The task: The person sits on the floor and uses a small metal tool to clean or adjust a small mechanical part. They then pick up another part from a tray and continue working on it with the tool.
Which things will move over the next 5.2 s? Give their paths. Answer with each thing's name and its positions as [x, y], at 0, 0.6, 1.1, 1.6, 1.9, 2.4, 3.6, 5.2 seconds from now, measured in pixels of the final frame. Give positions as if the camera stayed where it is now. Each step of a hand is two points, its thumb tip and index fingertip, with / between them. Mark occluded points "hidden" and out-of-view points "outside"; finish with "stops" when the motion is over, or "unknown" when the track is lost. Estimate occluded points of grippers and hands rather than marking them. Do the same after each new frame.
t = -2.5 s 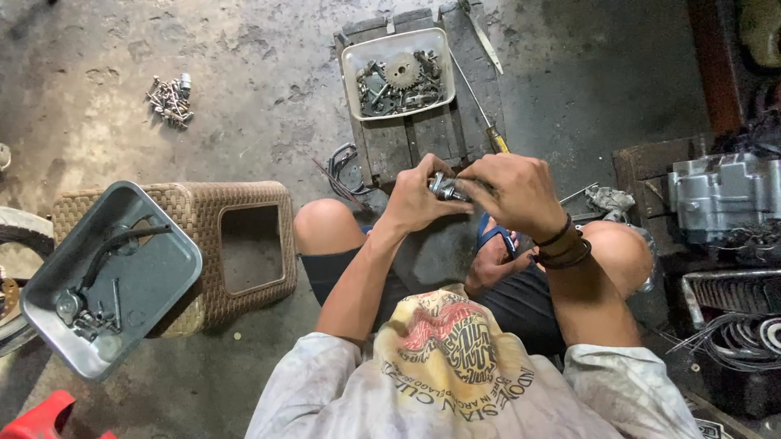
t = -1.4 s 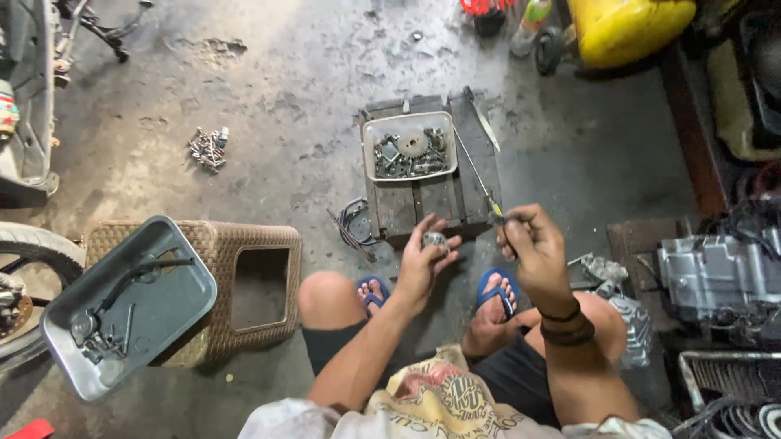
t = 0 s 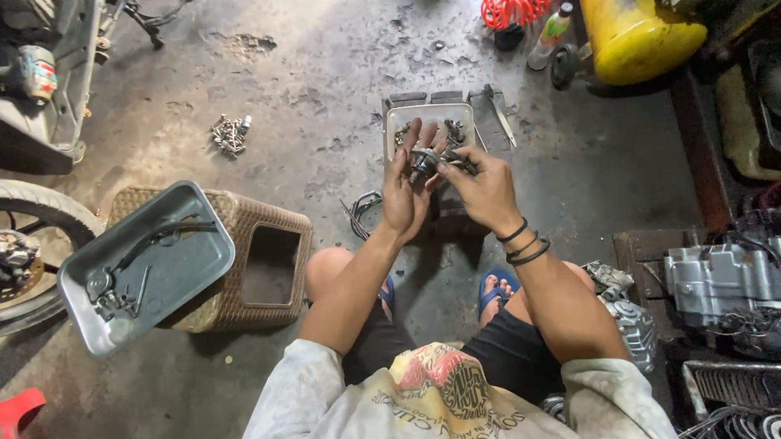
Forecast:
small grey metal part with two-hole flange: [423, 163] [441, 175] [441, 178] [440, 180] [439, 176] [438, 180] [441, 193] [553, 269]
small metal scraper blade with dark end: [460, 161] [473, 181] [470, 187] [469, 192] [467, 196] [461, 203] [439, 226] [460, 186]
left hand: [404, 150]/[415, 118] [441, 194]/[433, 152] [443, 194]/[434, 159] [443, 195]/[435, 161] [436, 189]/[438, 154] [438, 198]/[439, 155] [428, 203]/[459, 168] [547, 264]/[563, 259]
right hand: [444, 168]/[447, 158] [457, 181]/[457, 165] [456, 182]/[455, 169] [456, 185]/[454, 176] [455, 188]/[452, 178] [451, 198]/[449, 188] [434, 220]/[429, 212] [681, 276]/[692, 300]

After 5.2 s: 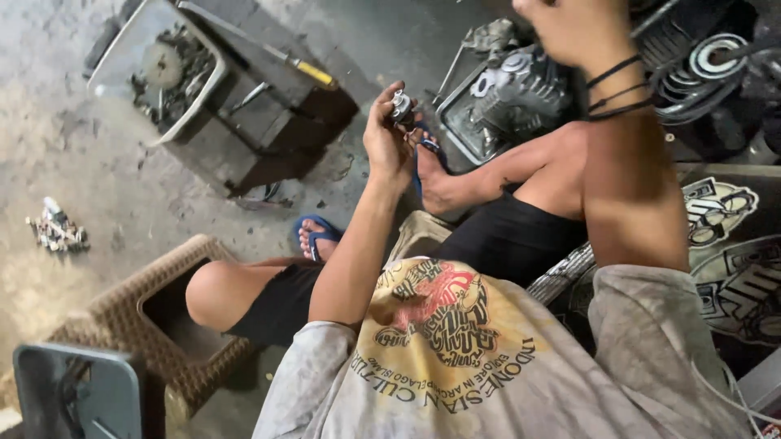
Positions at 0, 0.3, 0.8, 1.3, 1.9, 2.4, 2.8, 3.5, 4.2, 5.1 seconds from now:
small grey metal part with two-hole flange: [400, 106] [400, 123] [398, 106] [410, 104] [351, 143] [199, 199] [177, 226] [183, 220] stops
long thin metal tool with dark handle: hidden [444, 94] [454, 57] [441, 45] [403, 66] [339, 102] [226, 166] [238, 165] [263, 167] [266, 168]
left hand: [390, 107]/[402, 86] [397, 125]/[397, 100] [399, 107]/[396, 92] [410, 108]/[406, 88] [343, 142]/[347, 123] [171, 196]/[192, 151] [133, 226]/[168, 209] [164, 229]/[172, 208] [169, 230]/[180, 211] [170, 229]/[179, 212]
right hand: outside/[543, 15] [440, 52]/[444, 52] [438, 68]/[437, 68] [436, 71]/[440, 55] [416, 28]/[413, 33] outside [209, 176]/[207, 178] [212, 181]/[192, 189] [218, 190]/[199, 191] [218, 192]/[199, 189]

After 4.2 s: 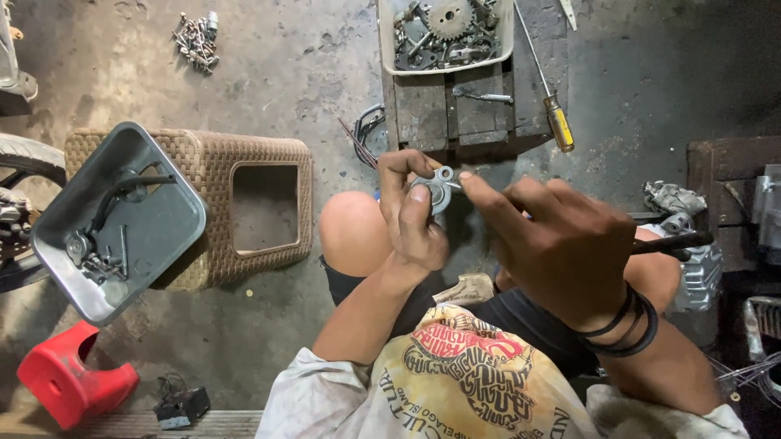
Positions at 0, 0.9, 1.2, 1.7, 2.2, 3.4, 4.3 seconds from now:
long thin metal tool with dark handle: [567, 219] [572, 223] [577, 224] [581, 221] [582, 219] [581, 217] [588, 209]
right hand: [480, 189]/[470, 178] [480, 190]/[472, 177] [475, 192]/[471, 177] [479, 189]/[477, 175] [491, 183]/[474, 178] [479, 189]/[477, 179] [487, 186]/[487, 173]

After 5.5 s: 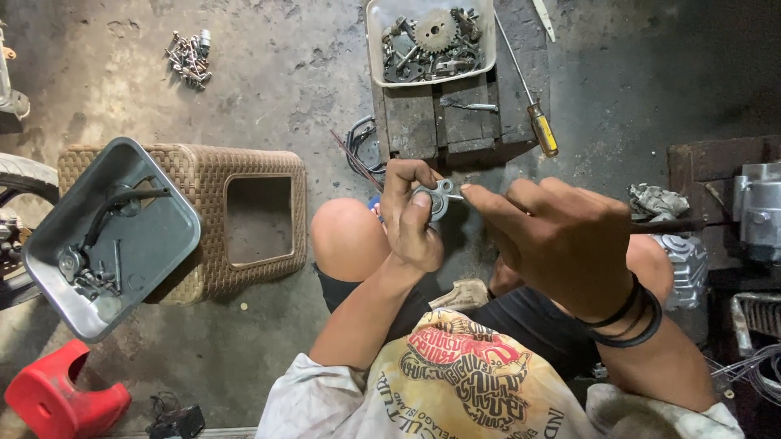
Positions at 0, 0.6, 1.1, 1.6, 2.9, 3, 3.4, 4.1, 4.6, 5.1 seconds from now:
small grey metal part with two-hole flange: [433, 200] [433, 198] [432, 197] [428, 200] [432, 207] [426, 210] [420, 221] [429, 214] stops
long thin metal tool with dark handle: [571, 217] [569, 216] [568, 216] [566, 217] [565, 213] [563, 214] [555, 206] [565, 213] stops
left hand: [422, 197]/[431, 185] [420, 193]/[429, 182] [420, 194]/[429, 183] [415, 193]/[426, 183] [386, 193]/[437, 192] [374, 185]/[436, 189] [371, 177]/[430, 204] [379, 153]/[436, 193] [390, 147]/[445, 201] [393, 149]/[445, 203]
right hand: [482, 198]/[477, 192] [481, 194]/[472, 190] [470, 199]/[472, 187] [473, 197]/[467, 189] [496, 211]/[506, 190] [491, 212]/[508, 200] [471, 221]/[486, 220] [471, 212]/[494, 222] [468, 216]/[499, 223] [470, 213]/[490, 216]

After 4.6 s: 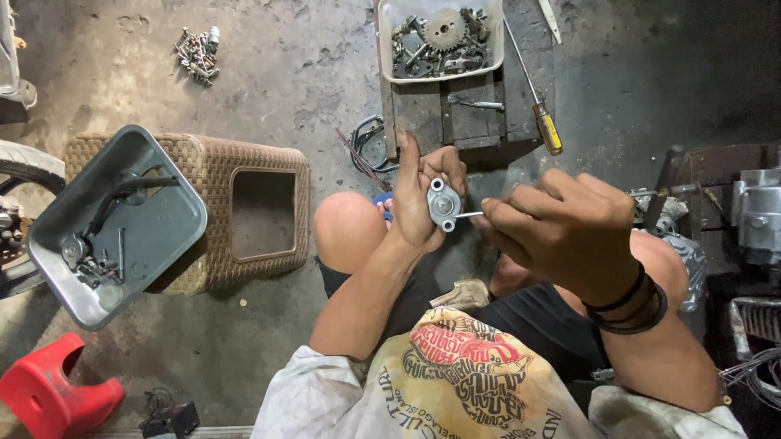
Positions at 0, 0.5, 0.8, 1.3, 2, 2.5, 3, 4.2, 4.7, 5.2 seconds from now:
small grey metal part with two-hole flange: [443, 205] [442, 205] [441, 204] [448, 203] [443, 204] [446, 209] [448, 216] [459, 223] [458, 222] [454, 212]
long thin metal tool with dark handle: [571, 200] [571, 197] [569, 198] [578, 204] [577, 198] [583, 203] [587, 202] [589, 203] [590, 201] [581, 205]
left hand: [401, 136]/[453, 191] [404, 138]/[453, 193] [404, 135]/[453, 193] [412, 135]/[459, 191] [407, 135]/[455, 192] [413, 139]/[459, 194] [416, 149]/[463, 197] [438, 152]/[470, 205] [439, 150]/[470, 202] [429, 143]/[463, 192]
right hand: [476, 204]/[506, 212] [478, 202]/[498, 205] [477, 200]/[498, 207] [493, 198]/[508, 209] [483, 210]/[505, 204] [494, 203]/[508, 213] [486, 210]/[512, 206] [496, 195]/[522, 214] [489, 203]/[515, 206] [490, 179]/[520, 217]

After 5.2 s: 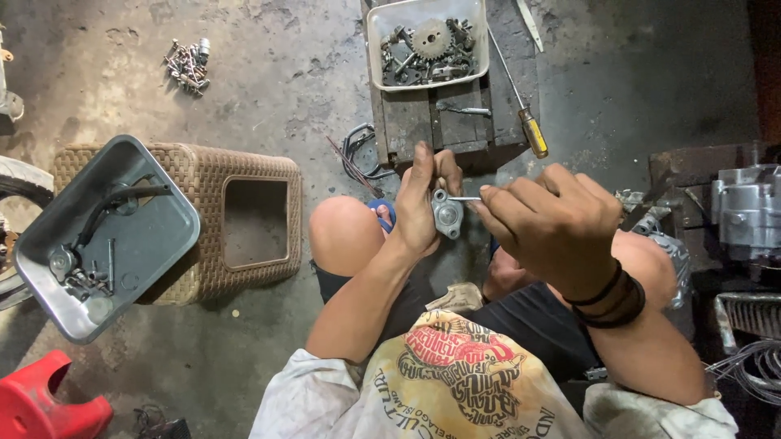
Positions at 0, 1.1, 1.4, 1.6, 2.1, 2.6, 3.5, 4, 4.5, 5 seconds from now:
left hand: [419, 147]/[453, 194] [428, 148]/[448, 185] [433, 149]/[452, 189] [435, 151]/[451, 190] [430, 149]/[452, 188] stops
right hand: [479, 180]/[509, 216] [479, 188]/[492, 199] [473, 183]/[490, 198] [474, 183]/[491, 198] [478, 181]/[496, 209] [470, 183]/[492, 208] [471, 181]/[496, 213] stops

